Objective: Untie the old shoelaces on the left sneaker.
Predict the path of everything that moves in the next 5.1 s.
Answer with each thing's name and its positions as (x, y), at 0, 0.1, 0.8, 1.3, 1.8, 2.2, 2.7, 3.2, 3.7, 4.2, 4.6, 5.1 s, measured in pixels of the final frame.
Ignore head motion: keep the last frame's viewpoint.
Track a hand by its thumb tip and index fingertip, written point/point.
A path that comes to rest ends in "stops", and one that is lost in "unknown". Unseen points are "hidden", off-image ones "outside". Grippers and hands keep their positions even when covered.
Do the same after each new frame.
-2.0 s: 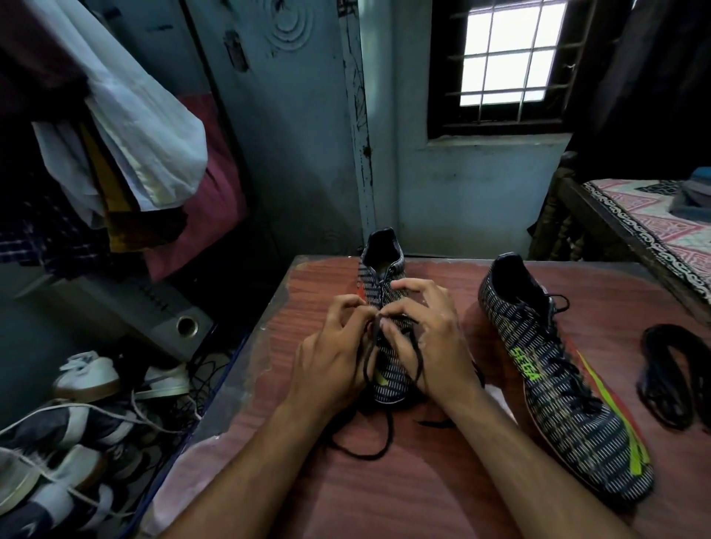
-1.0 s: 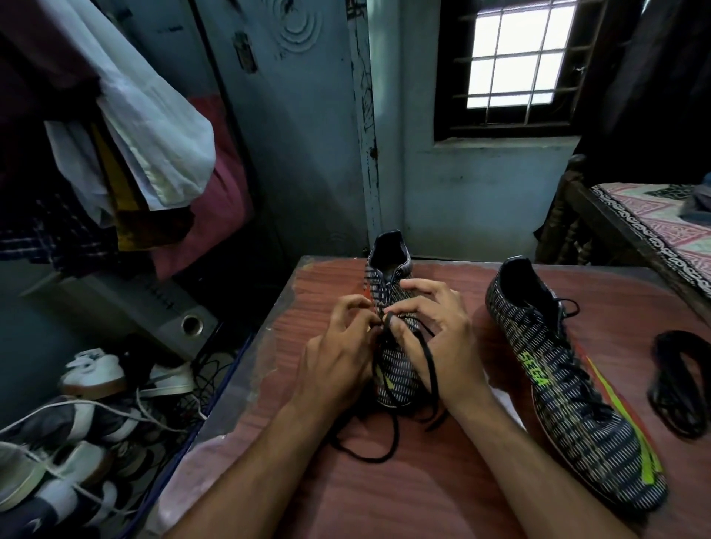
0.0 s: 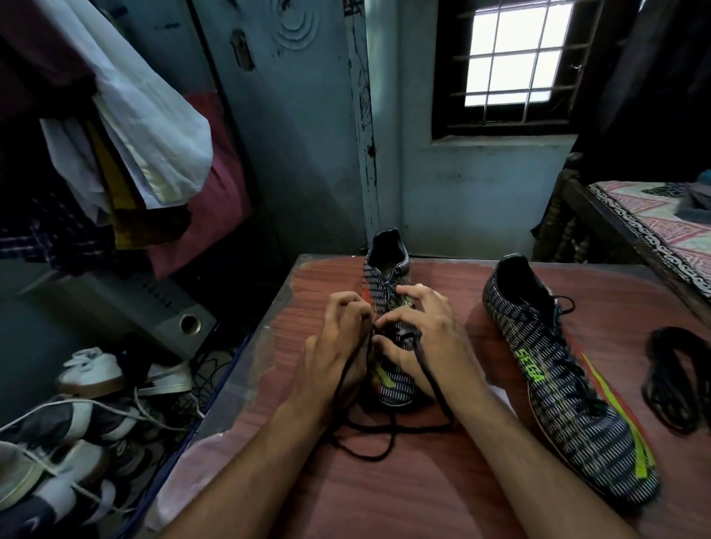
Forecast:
black-and-white patterned sneaker: (390, 318) (390, 319) (390, 318) (395, 323) (399, 321) (401, 324) (404, 322) (403, 324) (405, 345) (408, 331) (394, 318) (384, 321)
left hand: (375, 323)/(373, 318) (376, 326)/(377, 314) (375, 325)/(377, 316) (375, 334)/(377, 325) (386, 331)/(394, 312) (387, 335)/(392, 322) (387, 335)/(398, 316) (324, 331)/(348, 296) (456, 299)/(448, 274) (401, 343)/(391, 331) (392, 335)/(388, 333) (376, 340)/(371, 340)
right hand: (372, 337)/(376, 325) (375, 336)/(379, 328) (373, 335)/(376, 320) (396, 325)/(397, 299) (407, 319)/(405, 318) (404, 323)/(404, 327) (401, 328)/(404, 329) (401, 328)/(409, 326) (443, 290)/(444, 273) (408, 323)/(404, 315) (399, 332)/(386, 319) (388, 340)/(385, 323)

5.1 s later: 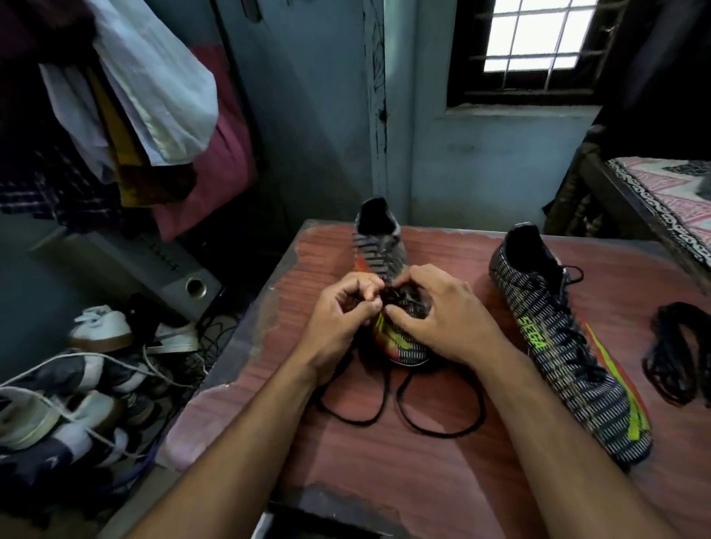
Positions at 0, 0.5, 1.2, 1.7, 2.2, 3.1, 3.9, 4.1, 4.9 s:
black-and-white patterned sneaker: (389, 282) (393, 281) (398, 282) (395, 285) (395, 287) (390, 286) (405, 285) (403, 283) (399, 292)
black shoelace: (394, 389) (400, 390) (407, 378) (406, 382) (406, 380) (407, 372) (411, 382) (411, 376) (410, 389)
left hand: (380, 303)/(376, 303) (400, 308)/(401, 290) (409, 311)/(398, 273) (401, 322)/(407, 276) (389, 307)/(392, 288) (400, 304)/(397, 286) (400, 288)/(395, 279) (396, 292)/(398, 283) (393, 305)/(402, 285)
right hand: (392, 303)/(389, 287) (405, 291)/(406, 295) (411, 274)/(411, 260) (420, 275)/(436, 272) (395, 307)/(394, 266) (418, 266)/(410, 249) (415, 294)/(408, 290) (412, 294)/(405, 290) (424, 288)/(414, 283)

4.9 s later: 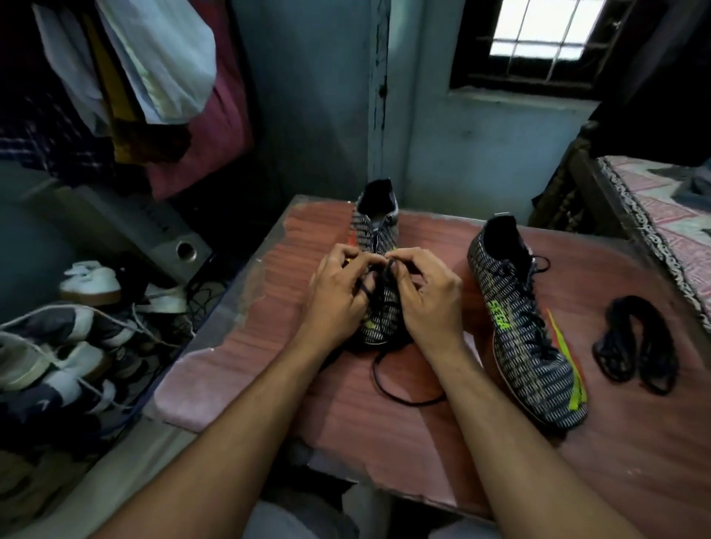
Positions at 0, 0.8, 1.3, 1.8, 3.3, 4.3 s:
black-and-white patterned sneaker: (377, 262) (378, 270) (373, 275) (369, 257) (363, 278) (368, 271)
black shoelace: (380, 350) (377, 353) (377, 357) (379, 353) (389, 378) (368, 364)
left hand: (372, 275)/(382, 257) (375, 271)/(371, 270) (380, 267)/(373, 249) (375, 277)/(377, 266) (309, 285)/(333, 272) (365, 274)/(355, 267)
right hand: (401, 261)/(393, 256) (395, 260)/(387, 236) (396, 257)/(395, 266) (404, 251)/(384, 247) (376, 317)/(402, 296) (352, 310)/(358, 271)

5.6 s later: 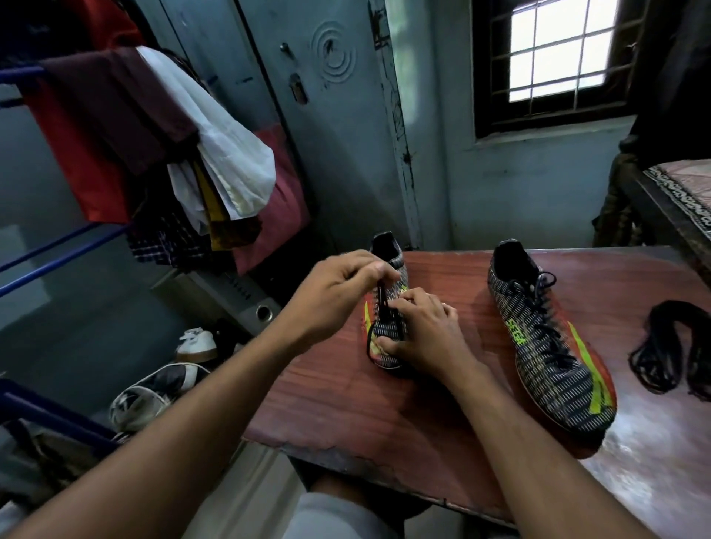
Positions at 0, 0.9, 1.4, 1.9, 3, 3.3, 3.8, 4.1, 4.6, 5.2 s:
black-and-white patterned sneaker: (388, 300) (387, 302) (387, 301) (384, 296) (376, 302) (376, 303) (369, 298) (370, 303) (364, 302) (364, 307)
black shoelace: (380, 317) (357, 326) (359, 334) (376, 400) (383, 332) (414, 367) (399, 385) (404, 370) (408, 373) (410, 386)
left hand: (381, 265)/(397, 285) (353, 311)/(334, 332) (337, 284)/(342, 264) (389, 335)/(391, 302) (396, 339)/(395, 300) (400, 340)/(398, 302) (398, 342)/(396, 305) (397, 342)/(395, 302) (391, 336)/(384, 291) (383, 336)/(389, 308)
right hand: (375, 340)/(384, 300) (384, 322)/(383, 316) (392, 319)/(391, 316) (391, 305)/(390, 307) (377, 248)/(377, 253) (405, 300)/(424, 306) (388, 319)/(390, 318) (411, 313)/(420, 321) (423, 333)/(419, 336) (430, 361)/(419, 357)

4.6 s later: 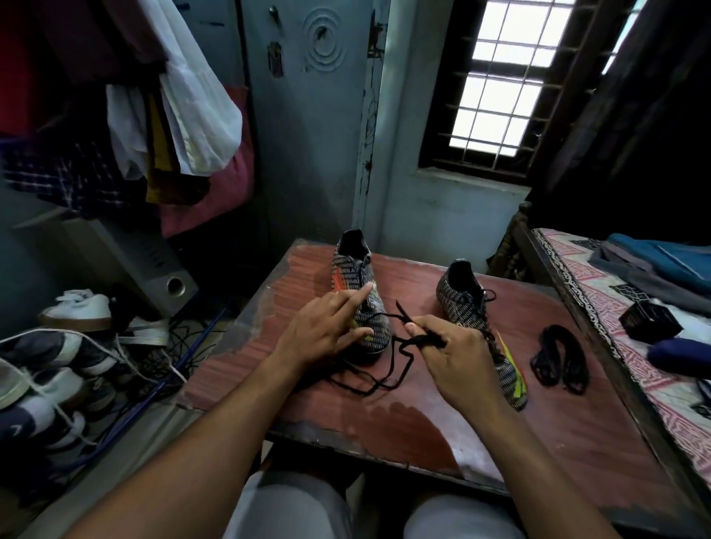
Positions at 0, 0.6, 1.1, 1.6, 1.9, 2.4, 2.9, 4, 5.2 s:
black shoelace: (391, 358) (379, 371) (370, 371) (363, 370) (373, 366) (402, 370) (464, 206) (402, 264) (400, 366)
left hand: (369, 325)/(366, 283) (359, 324)/(371, 299) (372, 318)/(369, 305) (395, 338)/(378, 335) (384, 316)/(388, 318) (390, 240)/(409, 235) (301, 174)/(312, 188) (330, 349)/(338, 358) (302, 389)/(303, 384)
right hand: (411, 324)/(405, 327) (400, 351)/(391, 346) (401, 349)/(395, 336) (401, 352)/(390, 335) (399, 361)/(405, 316) (379, 280)/(388, 245) (504, 106)/(499, 136) (481, 132)/(477, 159) (505, 354)/(502, 349)

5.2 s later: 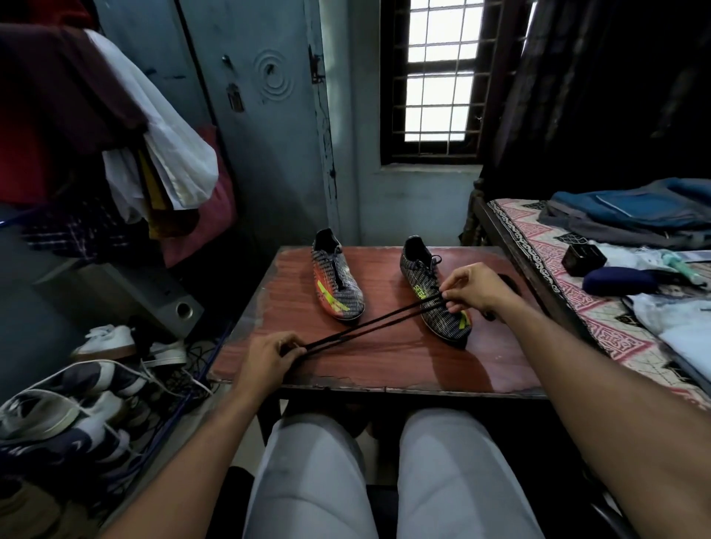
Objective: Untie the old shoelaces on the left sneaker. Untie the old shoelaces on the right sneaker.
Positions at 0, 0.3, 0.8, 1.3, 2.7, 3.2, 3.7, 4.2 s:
black-and-white patterned sneaker: (336, 278) (336, 278) (336, 278) (336, 278) (336, 278) (336, 277) (347, 295) (347, 295)
black shoelace: (373, 323) (376, 327) (353, 313) (277, 292) (274, 307) (272, 315) stops
left hand: (301, 353)/(301, 349) (304, 354)/(301, 353) (284, 364)/(280, 360) (244, 363)/(243, 353) (250, 343)/(246, 336) (357, 321)/(344, 297) (418, 324)/(410, 288) (426, 279)/(412, 251)
right hand: (449, 299)/(447, 296) (453, 303)/(449, 301) (420, 272)/(412, 273) (308, 230)/(303, 233) (290, 260)/(286, 258) (354, 312)/(356, 291) (436, 310)/(447, 292) (492, 309)/(492, 300)

